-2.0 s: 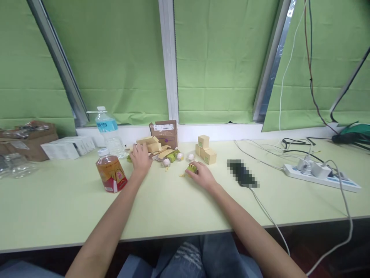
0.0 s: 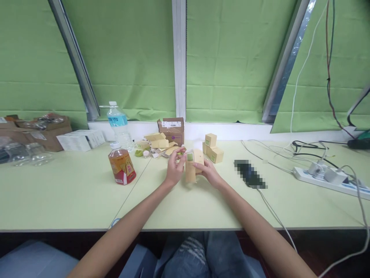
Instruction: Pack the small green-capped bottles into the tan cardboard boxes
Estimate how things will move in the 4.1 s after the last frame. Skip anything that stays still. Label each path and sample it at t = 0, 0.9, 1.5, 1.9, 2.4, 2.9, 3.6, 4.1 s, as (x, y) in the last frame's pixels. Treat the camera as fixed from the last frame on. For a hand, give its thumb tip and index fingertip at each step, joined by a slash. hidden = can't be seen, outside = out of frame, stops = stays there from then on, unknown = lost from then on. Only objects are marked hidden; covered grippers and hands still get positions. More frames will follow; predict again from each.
tan cardboard box: (194, 164) (193, 173) (196, 176) (196, 175) (197, 175) stops
left hand: (186, 154)/(185, 149) (189, 155)/(184, 151) (192, 161)/(188, 159) (192, 160)/(191, 156) (191, 160)/(194, 156) (193, 163)/(195, 157) (197, 167)/(198, 159) (197, 166)/(198, 159)

